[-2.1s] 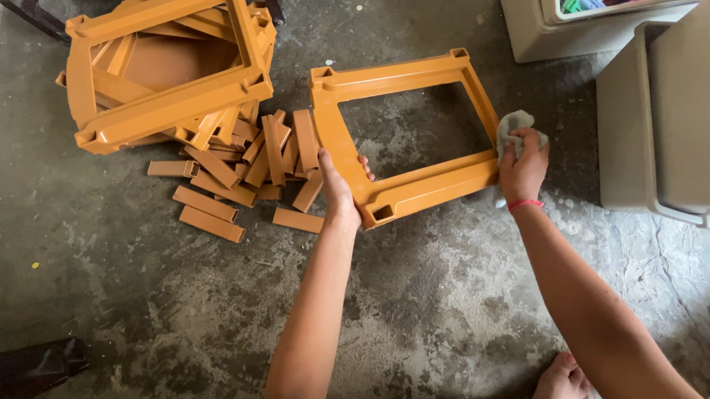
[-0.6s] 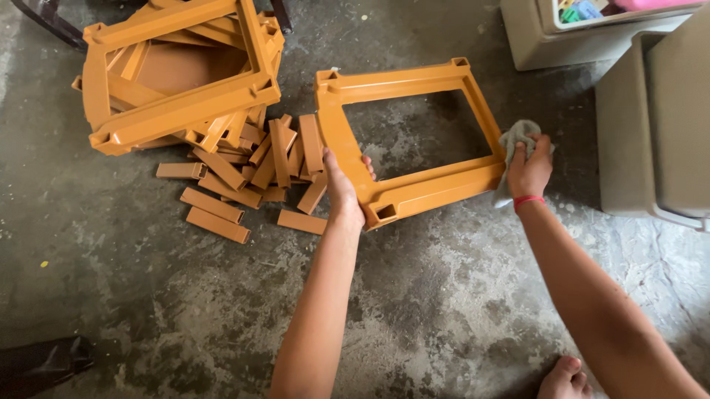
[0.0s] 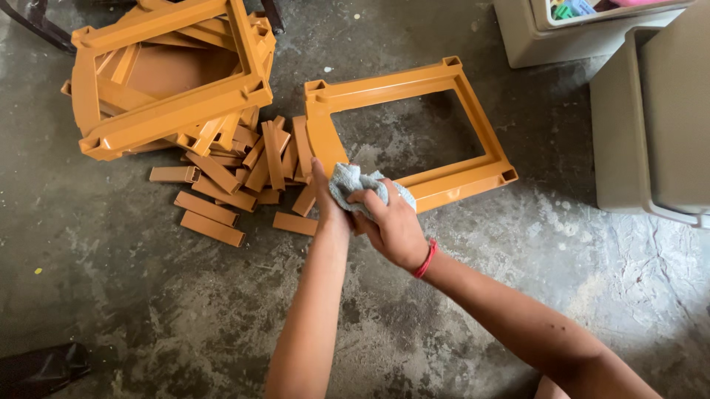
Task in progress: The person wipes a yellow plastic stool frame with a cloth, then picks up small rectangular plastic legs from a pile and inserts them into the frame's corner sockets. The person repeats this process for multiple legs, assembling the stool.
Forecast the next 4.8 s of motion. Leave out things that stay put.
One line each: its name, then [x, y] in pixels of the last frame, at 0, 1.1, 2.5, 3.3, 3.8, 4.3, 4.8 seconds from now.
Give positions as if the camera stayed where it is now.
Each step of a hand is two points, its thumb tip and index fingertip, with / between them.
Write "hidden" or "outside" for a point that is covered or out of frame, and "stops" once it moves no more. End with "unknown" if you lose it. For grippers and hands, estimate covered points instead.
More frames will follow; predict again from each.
yellow plastic stool frame: [405, 139] [405, 143] [406, 145] [403, 144] [430, 146] [492, 126] [538, 86]
light grey cloth: [361, 186] [430, 161] [416, 161] [508, 143] [556, 156] [621, 105] [537, 138]
left hand: [309, 160]/[352, 164] [315, 158]/[349, 166] [316, 157]/[350, 164] [318, 157]/[351, 164] [308, 163]/[340, 165] [362, 167]/[364, 176] [503, 226]/[492, 129]
right hand: [359, 218]/[357, 198] [421, 184]/[421, 165] [411, 185]/[411, 166] [502, 155]/[506, 144] [555, 137]/[540, 143] [615, 113]/[586, 79] [508, 153]/[538, 117]

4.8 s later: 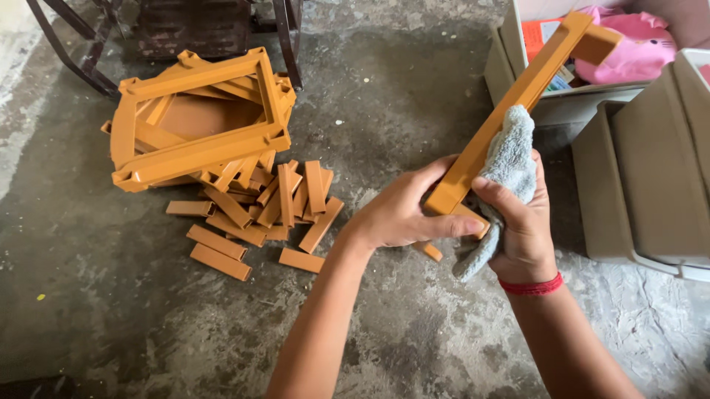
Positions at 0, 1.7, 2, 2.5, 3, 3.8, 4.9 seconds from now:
yellow plastic stool frame: [505, 127] [423, 157] [418, 159] [407, 153] stops
light grey cloth: [507, 168] [410, 176] [445, 184] [418, 196] [496, 200] [468, 195] [498, 197]
left hand: [480, 237]/[473, 163] [377, 182]/[394, 192] [372, 186]/[391, 198] [373, 194]/[393, 207] [382, 187]/[395, 217] [380, 186]/[394, 209] [384, 188]/[401, 215]
right hand: [485, 180]/[507, 152] [419, 209]/[420, 186] [444, 200]/[449, 192] [418, 215]/[421, 205] [490, 204]/[498, 197] [463, 204]/[468, 197] [492, 205]/[499, 198]

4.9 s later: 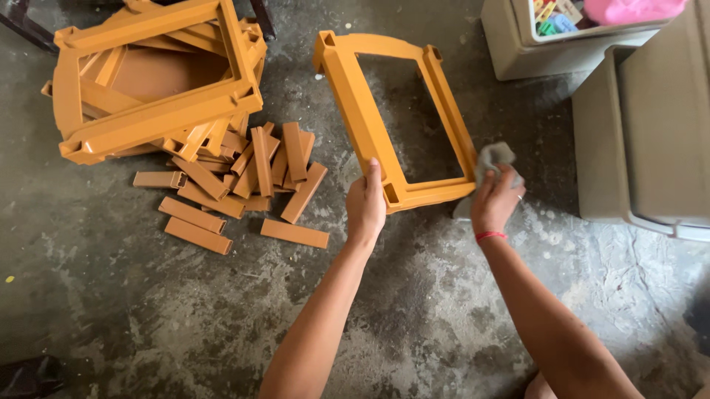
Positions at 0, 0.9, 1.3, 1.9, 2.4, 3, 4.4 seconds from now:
light grey cloth: [496, 166] [488, 162] [453, 162] [463, 162] [432, 163] [497, 158] [439, 163]
right hand: [489, 175]/[497, 166] [481, 175]/[486, 165] [446, 177]/[451, 167] [459, 178]/[463, 168] [427, 187]/[431, 173] [489, 170]/[495, 160] [433, 186]/[437, 171]

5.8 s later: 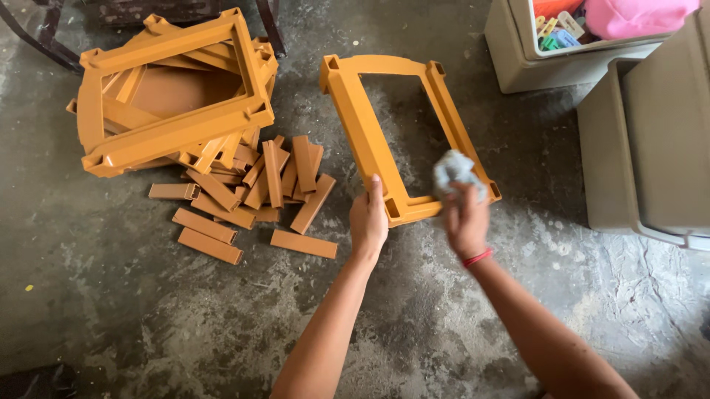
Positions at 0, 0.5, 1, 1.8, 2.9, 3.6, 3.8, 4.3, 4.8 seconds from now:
light grey cloth: [456, 175] [462, 172] [463, 174] [413, 186] [462, 175] [402, 189] [458, 175] [439, 180] [477, 171]
left hand: [375, 175]/[389, 189] [376, 174]/[393, 198] [375, 177]/[392, 192] [377, 181]/[394, 201] [375, 179]/[389, 197] [372, 179]/[396, 199] [375, 180]/[389, 192] [373, 178]/[390, 205] [375, 178]/[393, 201]
right hand: [451, 195]/[452, 184] [452, 191]/[457, 179] [459, 192]/[463, 179] [416, 217]/[413, 197] [455, 197]/[458, 185] [407, 219]/[406, 204] [453, 199]/[455, 184] [431, 206]/[435, 193] [471, 194]/[474, 179]

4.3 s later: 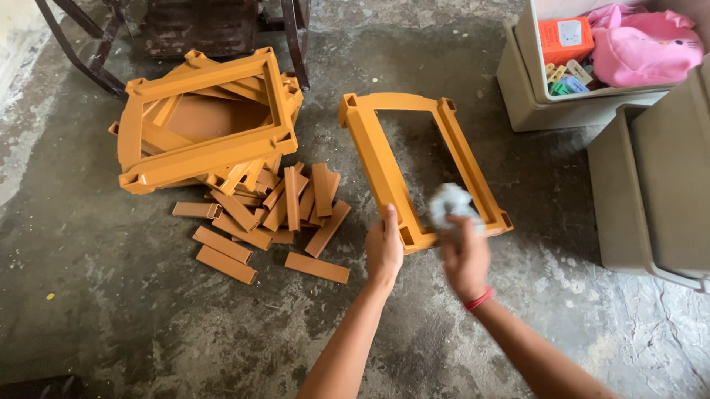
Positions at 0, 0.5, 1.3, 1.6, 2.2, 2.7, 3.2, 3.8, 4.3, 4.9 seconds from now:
light grey cloth: [453, 208] [490, 202] [451, 209] [512, 198] [421, 219] [499, 201] [436, 213] [449, 203] [479, 201] [411, 211]
right hand: [445, 233]/[449, 220] [484, 224]/[487, 210] [447, 234]/[448, 219] [503, 215]/[507, 203] [420, 245]/[420, 229] [490, 215]/[495, 203] [430, 234]/[432, 222] [440, 227]/[445, 214] [470, 221]/[471, 210] [409, 239]/[410, 226]

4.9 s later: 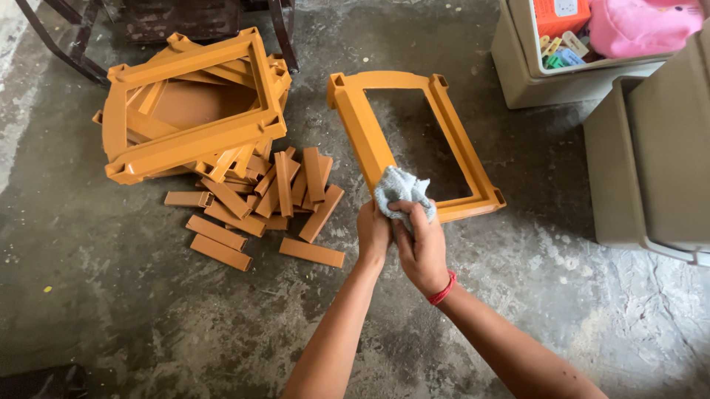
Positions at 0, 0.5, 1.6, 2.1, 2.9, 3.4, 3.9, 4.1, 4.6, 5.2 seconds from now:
light grey cloth: [403, 193] [494, 178] [494, 177] [411, 192] [417, 188] [479, 182] [404, 195] [418, 194] [486, 180] [447, 184]
right hand: [401, 221]/[402, 208] [485, 198]/[484, 185] [487, 195]/[485, 182] [412, 219]/[410, 205] [417, 219]/[415, 202] [470, 204]/[470, 191] [410, 223]/[405, 208] [415, 218]/[413, 204] [472, 200]/[476, 186] [442, 210]/[440, 195]

